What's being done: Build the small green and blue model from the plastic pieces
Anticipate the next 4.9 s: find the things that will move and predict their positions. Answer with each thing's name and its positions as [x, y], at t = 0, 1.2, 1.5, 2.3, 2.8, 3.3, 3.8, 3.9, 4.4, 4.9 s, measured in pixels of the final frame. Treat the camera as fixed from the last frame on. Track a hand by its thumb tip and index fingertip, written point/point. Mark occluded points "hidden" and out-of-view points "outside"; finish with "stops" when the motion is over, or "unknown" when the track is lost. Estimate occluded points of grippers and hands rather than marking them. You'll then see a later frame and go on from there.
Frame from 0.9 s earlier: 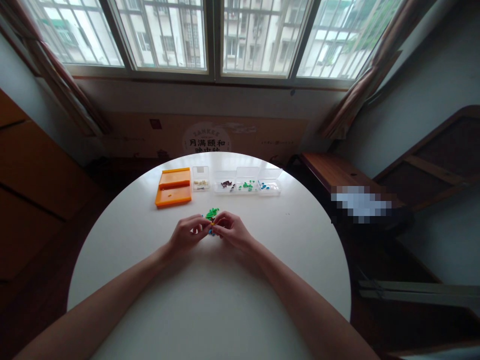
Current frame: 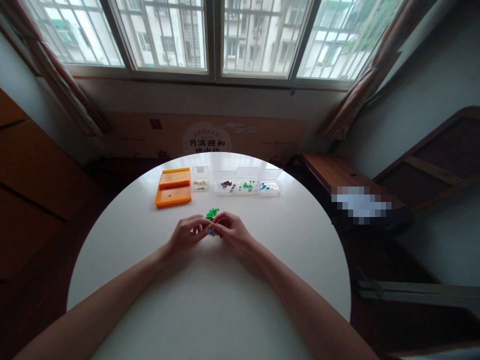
tiny yellowish plastic piece: [211, 224] [170, 195] [170, 195] [171, 195] [171, 195] [171, 195] hidden hidden hidden hidden
left hand: [210, 227]/[212, 227] [171, 198]/[171, 197] [178, 197]/[179, 197] [207, 227]/[210, 224] [207, 226]/[210, 225] [208, 227]/[210, 225] [212, 234]/[216, 224] [211, 235]/[216, 225] [209, 231]/[214, 227] [209, 230]/[213, 226]
right hand: [212, 225]/[214, 224] [213, 224]/[212, 219] [213, 223]/[212, 221] [227, 217]/[223, 216] [224, 221]/[221, 220] [223, 219]/[221, 219] [214, 224]/[213, 226] stops

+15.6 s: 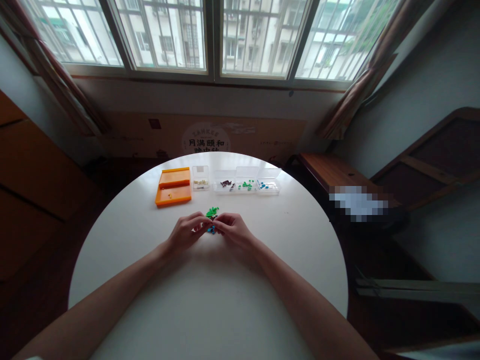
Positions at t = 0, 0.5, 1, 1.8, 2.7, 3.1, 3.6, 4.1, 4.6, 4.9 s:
tiny dark brown plastic piece: [212, 221] [212, 221] [212, 221] [212, 221] [213, 221] [215, 219] [232, 203] [231, 184] hidden hidden
left hand: [209, 227]/[212, 225] [209, 227]/[212, 225] [209, 227]/[212, 225] [209, 227]/[212, 224] [209, 228]/[212, 223] [207, 222]/[209, 220] [207, 221]/[210, 221] [209, 224]/[211, 222] [206, 219]/[208, 218] [204, 218]/[205, 217]
right hand: [213, 223]/[213, 225] [213, 222]/[212, 225] [214, 222]/[212, 225] [213, 222]/[212, 225] [213, 224]/[212, 223] [215, 222]/[214, 222] [233, 204]/[233, 204] [231, 183]/[233, 184] [233, 204]/[230, 204] [228, 216]/[222, 214]

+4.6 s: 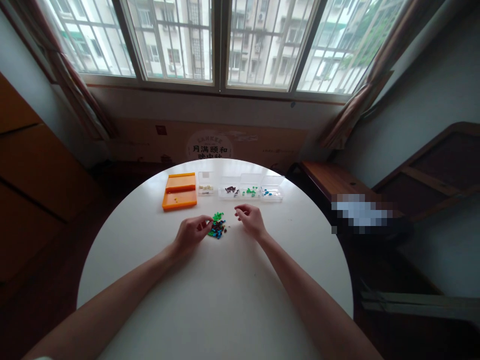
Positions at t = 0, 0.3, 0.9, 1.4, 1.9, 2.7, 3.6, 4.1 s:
left hand: [211, 224]/[213, 223] [209, 223]/[210, 222] [209, 224]/[209, 223] [209, 223]/[210, 224] [210, 224]/[210, 223] [213, 219]/[223, 222] [206, 214]/[223, 224] [207, 215]/[224, 224]
right hand: [238, 210]/[234, 210] [232, 221]/[226, 219] [228, 224]/[222, 220] [229, 225]/[225, 220] [229, 224]/[225, 225] [228, 221]/[228, 218] [225, 224]/[224, 219] [225, 224]/[224, 219]

